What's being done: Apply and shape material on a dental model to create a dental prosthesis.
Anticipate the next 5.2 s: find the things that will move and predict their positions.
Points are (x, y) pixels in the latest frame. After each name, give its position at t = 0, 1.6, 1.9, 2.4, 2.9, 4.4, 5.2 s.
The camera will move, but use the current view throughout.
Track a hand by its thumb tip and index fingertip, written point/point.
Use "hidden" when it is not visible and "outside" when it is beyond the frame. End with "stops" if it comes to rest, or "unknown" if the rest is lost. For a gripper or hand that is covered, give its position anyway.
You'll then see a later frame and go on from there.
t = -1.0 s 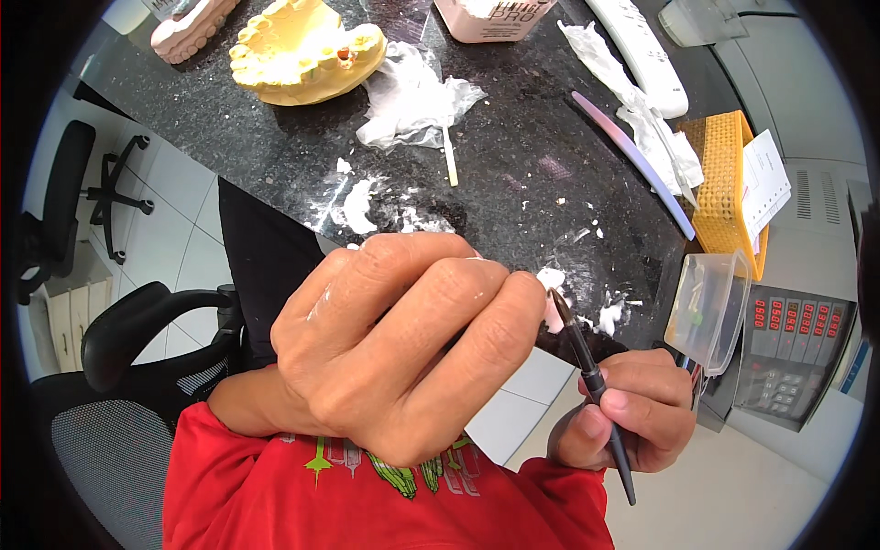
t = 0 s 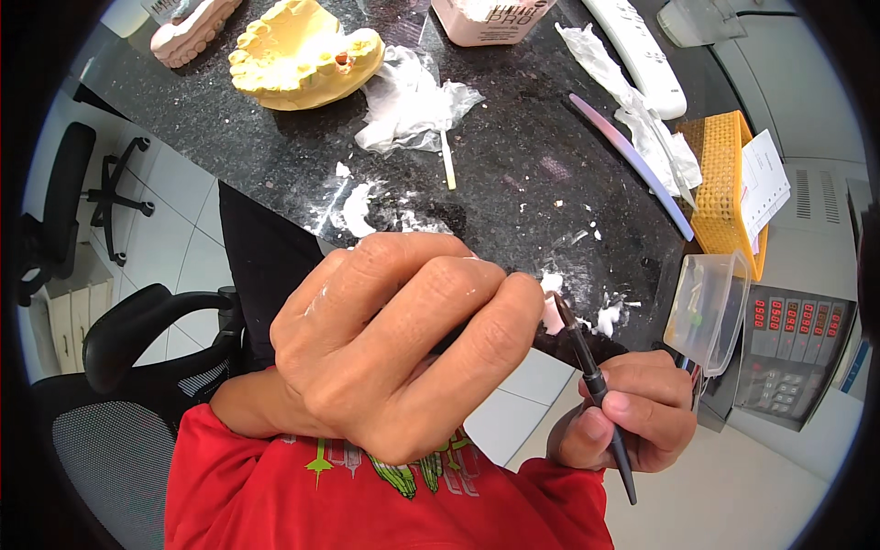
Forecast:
black fine-tipped brush: (597, 388) (629, 402) (599, 397) (591, 389) stops
left hand: (510, 293)/(511, 284) (500, 281)/(508, 282) (497, 281)/(503, 281) (501, 294)/(509, 284) stops
right hand: (569, 399)/(612, 393) (600, 415)/(627, 410) (578, 408)/(615, 404) (570, 397)/(607, 397) (570, 400)/(607, 399) (570, 400)/(606, 398) (563, 399)/(602, 399)

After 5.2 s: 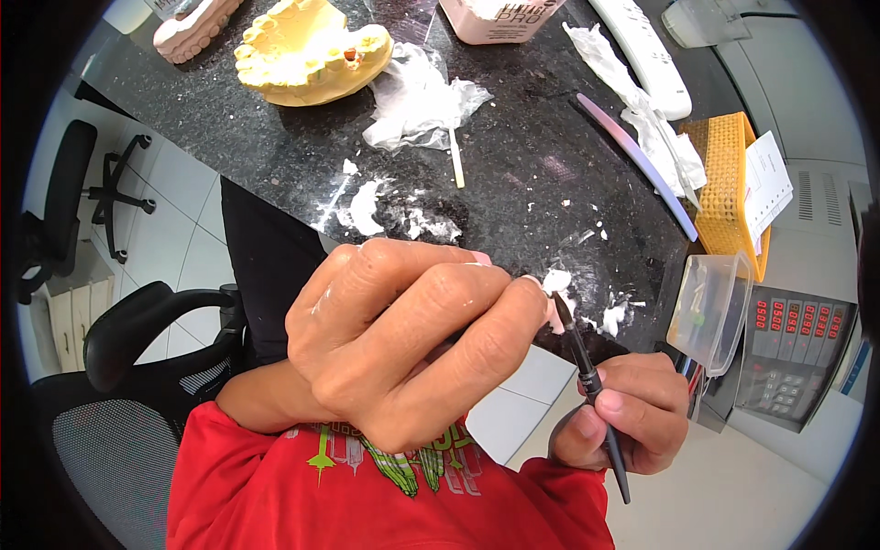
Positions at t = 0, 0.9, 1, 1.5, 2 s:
black fine-tipped brush: (593, 386) (634, 392) (635, 395) (639, 408) (595, 392)
right hand: (568, 399)/(607, 398) (647, 398)/(651, 382) (649, 399)/(652, 383) (619, 421)/(652, 399) (559, 408)/(609, 402)

